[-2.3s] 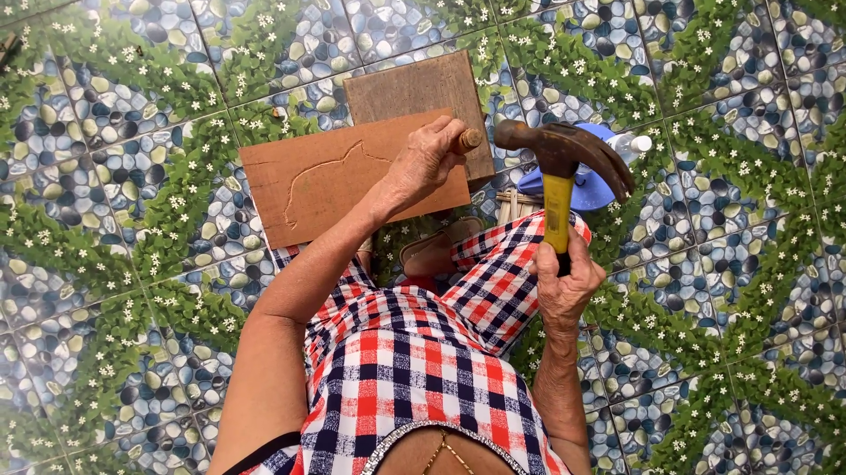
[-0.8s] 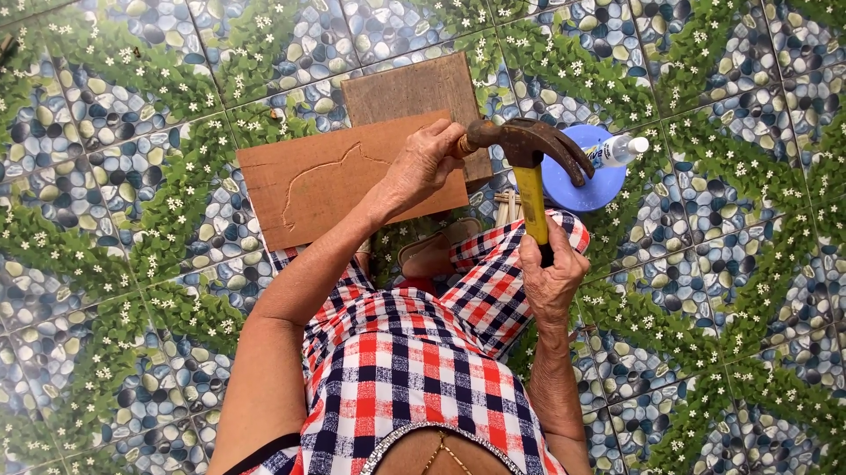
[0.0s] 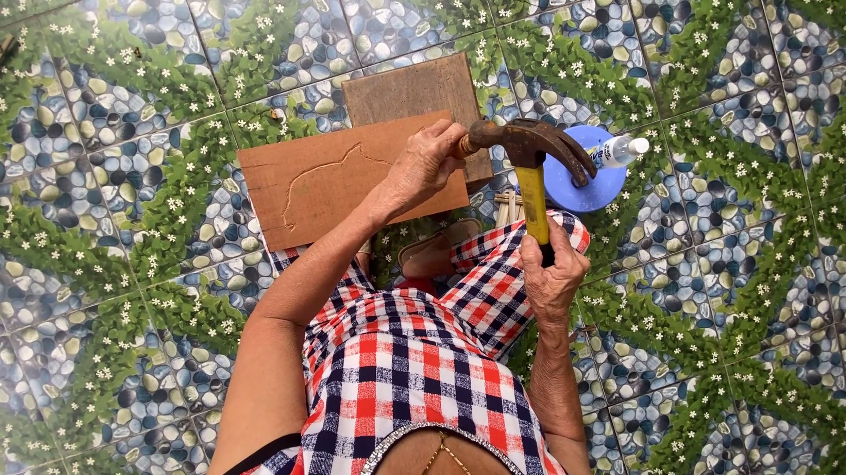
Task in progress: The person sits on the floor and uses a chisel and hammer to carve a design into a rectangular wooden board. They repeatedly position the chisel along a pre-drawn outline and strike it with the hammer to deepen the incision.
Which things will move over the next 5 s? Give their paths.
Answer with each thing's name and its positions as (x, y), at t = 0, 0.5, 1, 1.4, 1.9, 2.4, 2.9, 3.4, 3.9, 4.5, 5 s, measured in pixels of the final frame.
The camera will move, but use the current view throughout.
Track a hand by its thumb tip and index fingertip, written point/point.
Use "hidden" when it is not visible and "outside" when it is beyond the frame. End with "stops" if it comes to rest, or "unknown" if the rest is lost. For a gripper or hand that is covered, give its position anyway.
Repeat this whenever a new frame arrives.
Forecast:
claw hammer with yellow handle: (531, 187) (536, 193) (528, 190) (528, 190) (528, 191) (530, 193) (538, 195) (535, 190) (561, 193) (539, 198) (535, 199)
right hand: (530, 233)/(538, 216) (533, 237)/(542, 222) (527, 236)/(538, 220) (529, 238)/(539, 220) (528, 236)/(538, 218) (527, 240)/(539, 222) (537, 241)/(551, 220) (546, 242)/(554, 221) (558, 246)/(570, 225) (541, 247)/(555, 228) (542, 248)/(554, 228)

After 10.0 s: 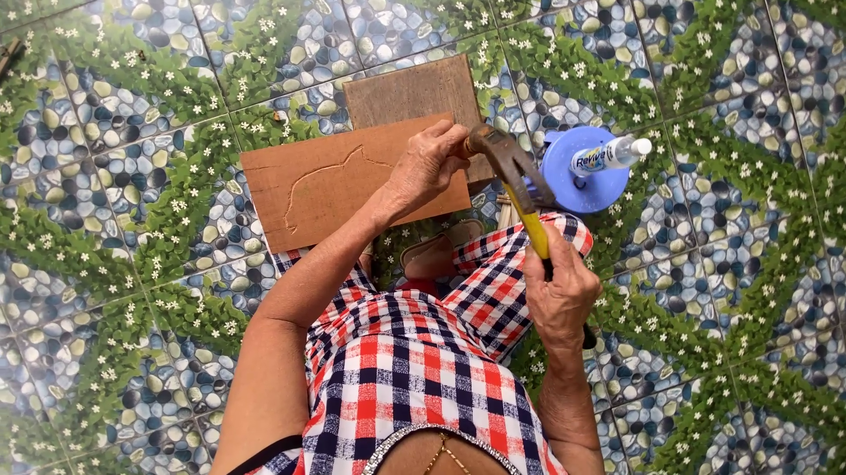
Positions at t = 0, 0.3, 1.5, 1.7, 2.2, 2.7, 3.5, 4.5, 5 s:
claw hammer with yellow handle: (525, 207) (568, 201) (583, 199) (566, 207) (544, 210) (547, 216) (536, 216) stops
chisel with wooden handle: (465, 148) (470, 145) (410, 117) (395, 123) (381, 125) (403, 126) (440, 144) (448, 146) (450, 146)
left hand: (472, 159)/(467, 149) (475, 158)/(468, 150) (420, 108)/(410, 93) (392, 104)/(382, 95) (369, 101)/(369, 105) (421, 122)/(406, 109) (454, 152)/(448, 136) (457, 154)/(454, 139) (461, 155)/(457, 140)
right hand: (535, 243)/(543, 222) (553, 255)/(561, 234) (561, 256)/(567, 236) (551, 265)/(559, 242) (537, 267)/(548, 244) (542, 262)/(551, 249) (537, 261)/(544, 248) stops

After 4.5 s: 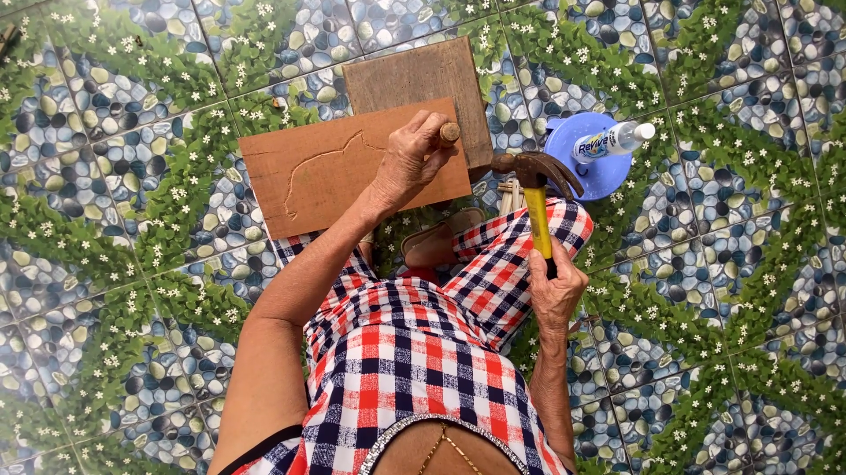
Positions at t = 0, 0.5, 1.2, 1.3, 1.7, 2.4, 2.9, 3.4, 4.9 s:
claw hammer with yellow handle: (535, 203) (536, 204) (539, 204) (548, 214) (501, 197) (534, 194) (528, 195) (524, 197) (506, 196)
right hand: (538, 249)/(546, 235) (538, 249)/(546, 235) (538, 249)/(548, 232) (544, 255)/(557, 235) (514, 232)/(521, 205) (536, 244)/(551, 217) (535, 247)/(547, 224) (533, 245)/(543, 224) (517, 242)/(528, 216)

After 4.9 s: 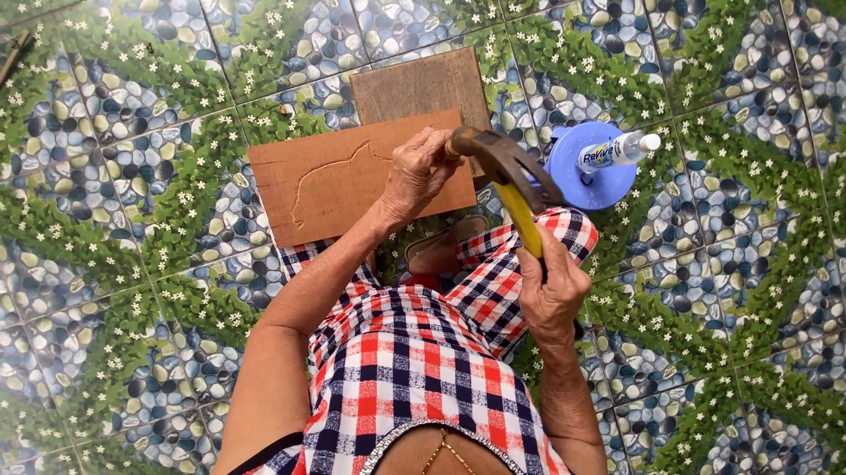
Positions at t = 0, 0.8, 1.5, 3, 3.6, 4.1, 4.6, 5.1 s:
claw hammer with yellow handle: (513, 202) (534, 206) (529, 207) (536, 205) (531, 212) (519, 208) (538, 207) (535, 207)
right hand: (523, 248)/(534, 222) (537, 254)/(552, 231) (533, 253)/(546, 230) (541, 249)/(555, 226) (536, 251)/(550, 231) (530, 251)/(541, 228) (542, 251)/(555, 229) (541, 253)/(554, 231)

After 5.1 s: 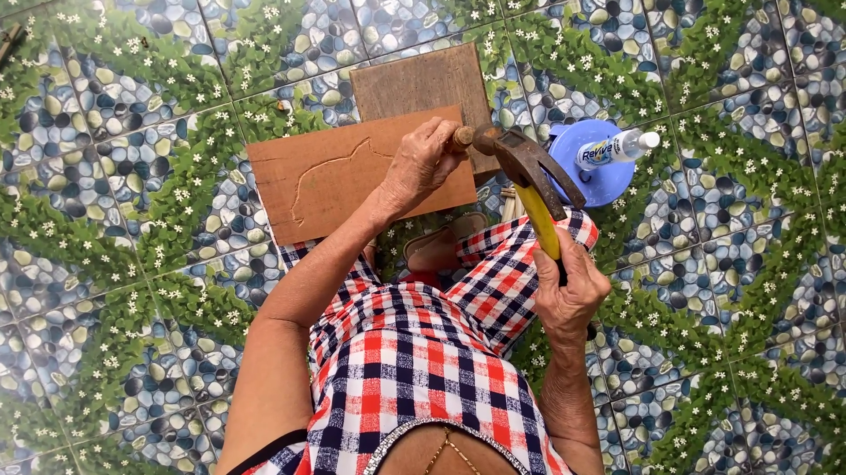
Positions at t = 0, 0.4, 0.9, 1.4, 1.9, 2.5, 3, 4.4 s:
claw hammer with yellow handle: (533, 203) (531, 205) (535, 206) (570, 207) (567, 193) (567, 197) (553, 196) (534, 208)
chisel with wooden handle: (459, 140) (458, 140) (461, 141) (464, 141) (441, 112) (455, 128) (454, 132) (459, 143)
left hand: (467, 149)/(462, 136) (467, 151)/(461, 137) (465, 153)/(465, 134) (467, 153)/(465, 139) (461, 121)/(451, 112) (470, 138)/(461, 119) (466, 145)/(459, 126) (465, 151)/(466, 135)
right hand: (539, 250)/(551, 228) (537, 249)/(548, 228) (542, 249)/(557, 227) (566, 251)/(586, 221) (561, 246)/(576, 220) (561, 249)/(576, 226) (556, 247)/(568, 225) (543, 244)/(558, 219)

